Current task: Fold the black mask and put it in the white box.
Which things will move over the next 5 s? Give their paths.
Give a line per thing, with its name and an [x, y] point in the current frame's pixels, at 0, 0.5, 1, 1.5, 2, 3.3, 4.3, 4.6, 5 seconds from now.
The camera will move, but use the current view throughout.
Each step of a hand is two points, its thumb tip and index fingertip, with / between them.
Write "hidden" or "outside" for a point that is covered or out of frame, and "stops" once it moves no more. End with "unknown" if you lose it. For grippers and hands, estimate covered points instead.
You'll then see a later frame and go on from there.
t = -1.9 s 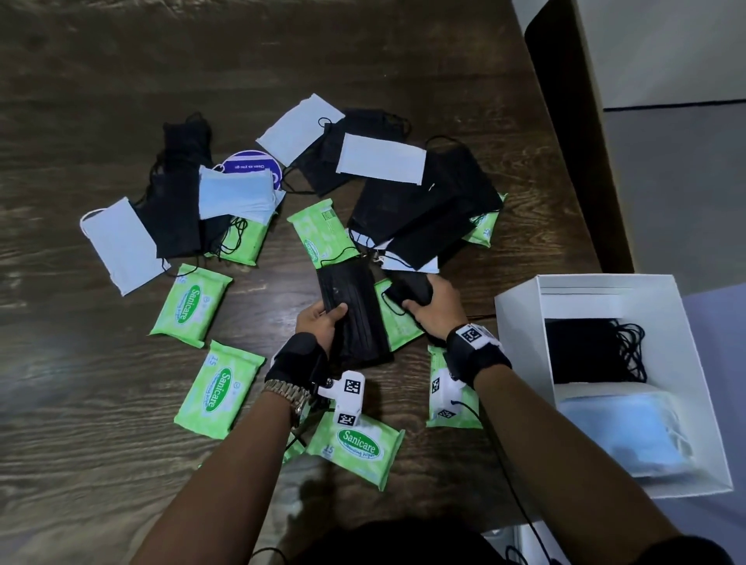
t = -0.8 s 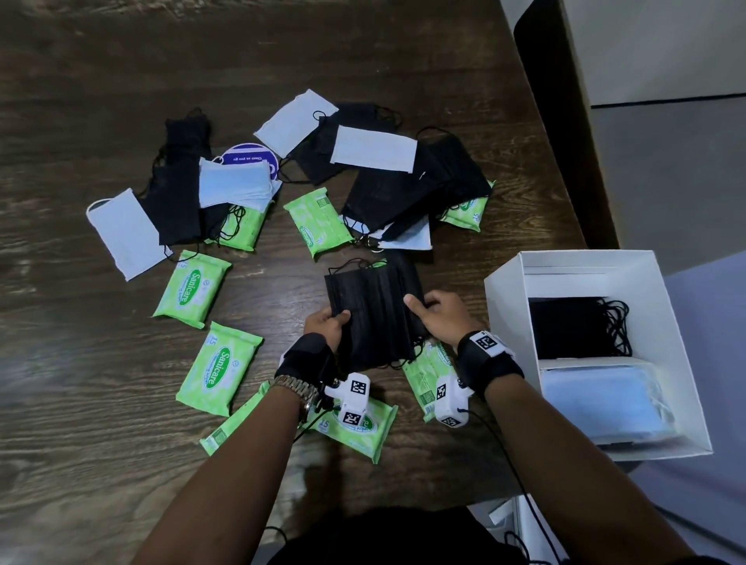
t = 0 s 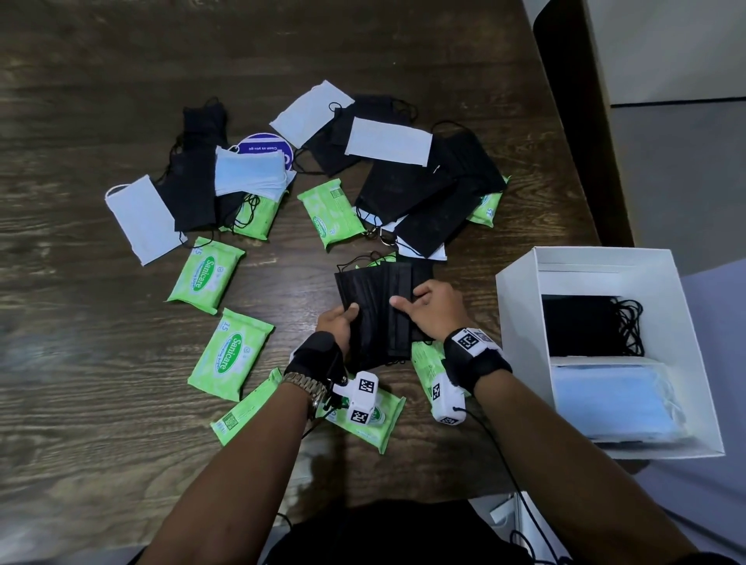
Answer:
stack of black masks: [366, 315] [359, 313] [364, 309] [348, 309] [358, 299] [347, 301] [312, 279] [342, 264] [549, 264]
folded black mask: [415, 298] [415, 311] [414, 288] [409, 295] [362, 297] hidden hidden hidden hidden
left hand: [357, 308]/[364, 310] [351, 298]/[362, 306] [365, 309]/[362, 303] [339, 308]/[324, 271] [357, 293]/[350, 300] [348, 294]/[343, 286] [328, 283]/[315, 273] [331, 256]/[325, 248] [509, 269]/[522, 242]
right hand: [393, 297]/[414, 297] [384, 284]/[390, 287] [382, 286]/[394, 300] [402, 291]/[415, 293] [356, 301]/[381, 297] [365, 282]/[372, 278] [328, 297]/[326, 268] [363, 283]/[372, 267] [568, 270]/[596, 242]

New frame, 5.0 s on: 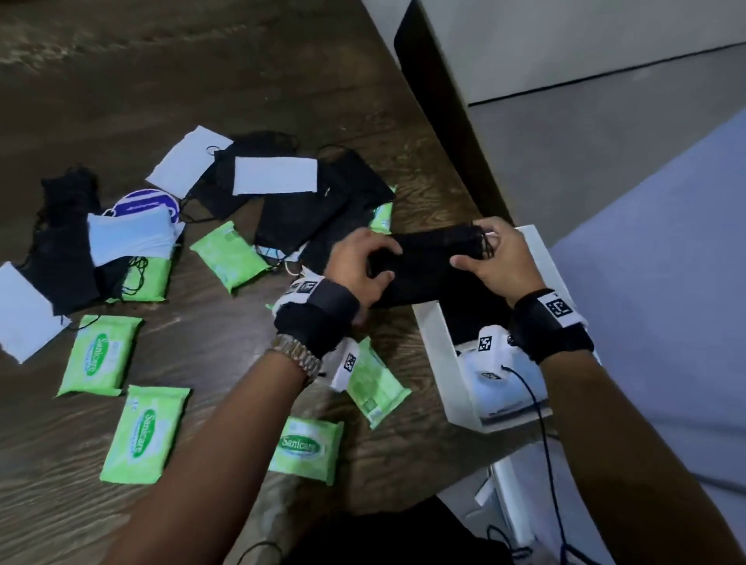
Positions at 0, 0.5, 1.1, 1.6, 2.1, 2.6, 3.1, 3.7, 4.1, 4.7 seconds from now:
stack of black masks: [427, 266] [496, 299] [479, 296] stops
stack of black masks: [335, 235] [335, 235] [335, 235] [335, 235] [338, 213] [303, 242] [277, 257] [245, 283] [245, 285] [257, 309]
folded black mask: hidden hidden hidden hidden [334, 166] [334, 166] [334, 166] [320, 186] [300, 240] [247, 292]
left hand: [395, 277]/[401, 250] [462, 310]/[464, 298] [462, 264]/[455, 259] [357, 258]/[334, 227] [336, 222]/[331, 227] [291, 247]/[260, 216] [277, 255]/[279, 256] [244, 278]/[244, 278] [235, 281]/[241, 279] [250, 302]/[261, 299]
right hand: [452, 264]/[469, 233] [512, 299]/[514, 281] [488, 263]/[507, 244] [357, 195]/[371, 196] [361, 185]/[373, 173] [332, 193]/[334, 186] [295, 237]/[295, 243] [318, 211]/[325, 213] [310, 225]/[294, 213] [232, 273]/[240, 250]

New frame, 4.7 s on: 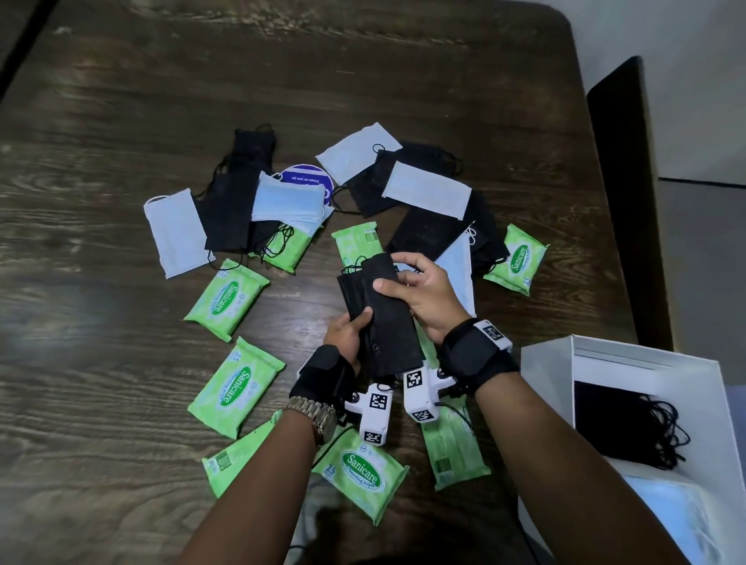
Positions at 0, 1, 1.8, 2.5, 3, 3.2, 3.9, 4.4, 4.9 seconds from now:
stack of black masks: [375, 320] [364, 322] [380, 340] [362, 341] [356, 340] [362, 331] [358, 325] [350, 336] [443, 328]
folded black mask: [390, 312] [378, 325] [384, 338] hidden hidden hidden hidden hidden hidden
black mask: [423, 235] [423, 235] [423, 235] [423, 236] [424, 236] [408, 263] [363, 320] hidden hidden
left hand: [372, 311]/[379, 311] [362, 317]/[371, 316] [340, 302]/[381, 316] [361, 330]/[359, 324] [350, 326]/[351, 323] [343, 290]/[357, 310] [373, 348]/[363, 323] [352, 343]/[350, 330] [402, 307]/[394, 283]
right hand: [377, 284]/[389, 263] [369, 315]/[379, 297] [388, 303]/[399, 300] [423, 236]/[448, 252] [418, 243]/[425, 241] [415, 285]/[420, 263] [354, 354]/[361, 309] [352, 343]/[354, 326] [468, 349]/[478, 343]

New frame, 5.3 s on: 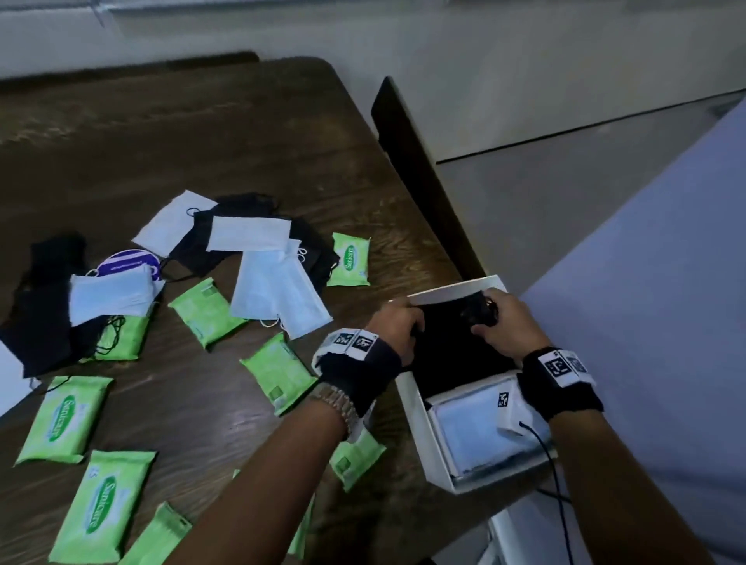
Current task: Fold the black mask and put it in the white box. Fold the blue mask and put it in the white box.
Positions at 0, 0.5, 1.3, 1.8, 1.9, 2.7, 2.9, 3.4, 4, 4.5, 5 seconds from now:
stack of black masks: [449, 330] [461, 350] [458, 348] stops
few blue masks: [297, 295] [297, 295] [297, 295] [297, 295] [297, 295] [294, 271] [281, 295] [240, 344] [174, 357] [188, 350] [208, 415]
blue mask: [254, 287] [254, 287] [254, 287] [254, 287] [254, 287] [259, 277] [265, 256] [256, 296] [234, 294] [189, 342] hidden
left hand: [409, 338]/[420, 325] [437, 357]/[430, 352] [448, 361]/[442, 360] [299, 280]/[288, 268] [275, 286]/[259, 273] [263, 299]/[256, 299] [266, 306]/[269, 299] [238, 344]/[237, 344] [189, 357]/[186, 358] [153, 340]/[200, 337] [222, 427]/[206, 416]
right hand: [473, 329]/[476, 304] [480, 354]/[483, 334] [462, 364]/[452, 344] [322, 263]/[335, 271] [300, 274]/[315, 277] [306, 276]/[307, 279] [296, 294]/[304, 298] [267, 312]/[297, 321] [247, 295]/[243, 294] [226, 370]/[232, 378] [184, 432]/[204, 415]

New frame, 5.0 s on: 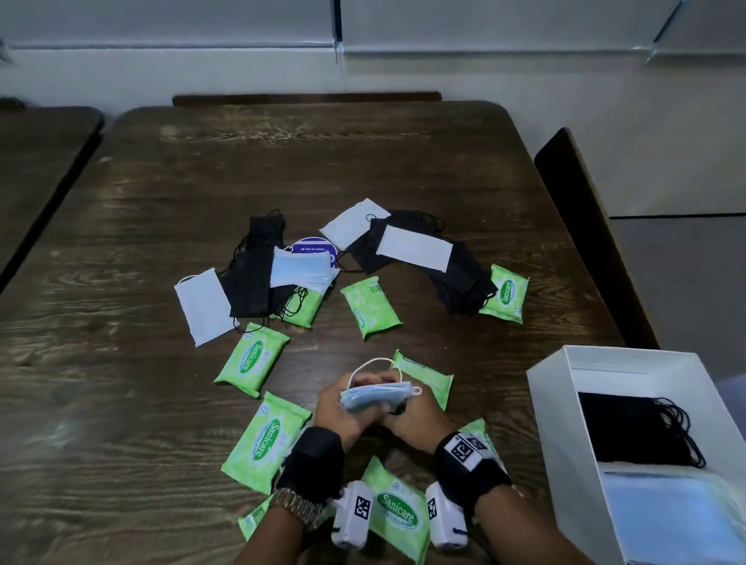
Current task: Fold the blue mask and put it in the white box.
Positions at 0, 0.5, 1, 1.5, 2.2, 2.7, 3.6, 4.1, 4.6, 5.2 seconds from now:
few blue masks: [378, 396] [385, 391] [641, 457] [663, 508] [663, 526] [656, 516] hidden hidden hidden [665, 517]
stack of blue masks: [302, 269] [302, 269] [302, 269] [302, 269] [302, 269] [302, 269] [302, 269] [299, 267] [302, 279] [347, 383]
black mask: hidden hidden hidden hidden hidden hidden [282, 299] [282, 299] [265, 293] [306, 358]
left hand: [390, 411]/[381, 396] [394, 374]/[381, 362] [623, 454]/[635, 405] [635, 516]/[635, 485] [646, 520]/[635, 480] [618, 488]/[621, 471] [290, 348]/[280, 329] [278, 359]/[267, 336] [317, 331]/[308, 328] [356, 387]/[352, 383]
right hand: [362, 404]/[372, 395] [399, 399]/[401, 392] [676, 450]/[676, 426] [710, 493]/[699, 472] [688, 513]/[686, 500] [674, 489]/[682, 483] [326, 310]/[331, 296] [326, 297]/[307, 271] [324, 304]/[327, 300] [371, 384]/[387, 358]

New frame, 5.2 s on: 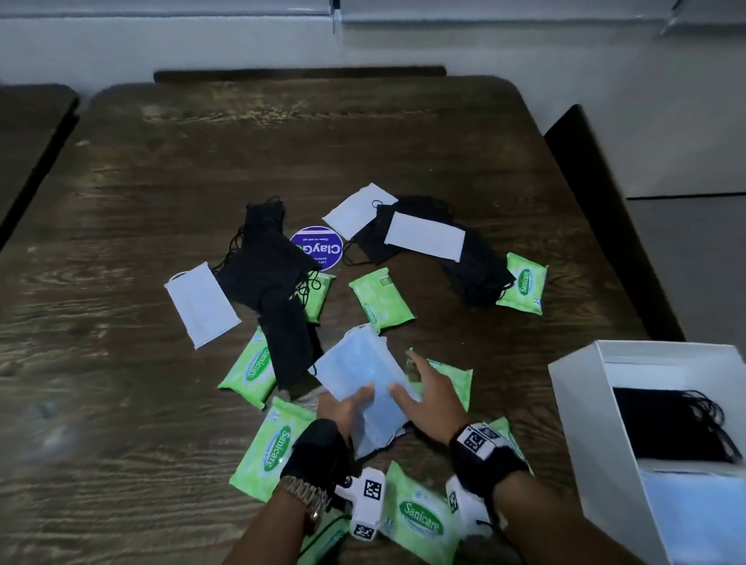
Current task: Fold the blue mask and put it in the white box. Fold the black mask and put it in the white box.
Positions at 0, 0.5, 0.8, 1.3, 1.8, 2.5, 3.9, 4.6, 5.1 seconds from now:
stack of blue masks: [364, 384] [406, 420] [416, 403] [422, 410] [440, 362] [471, 365] [716, 520] [730, 541] [744, 555]
left hand: [374, 389]/[368, 385] [352, 355]/[344, 347] [398, 381]/[395, 382] [421, 409]/[406, 380] [435, 371]/[430, 350] [478, 351]/[470, 327] [671, 508]/[684, 478] [675, 527]/[669, 497] outside/[714, 502]
right hand: [391, 386]/[406, 357] [401, 399]/[406, 368] [421, 391]/[432, 351] [422, 416]/[429, 383] [447, 381]/[453, 355] [486, 357]/[489, 319] outside/[745, 460] outside [745, 533]/[721, 503]

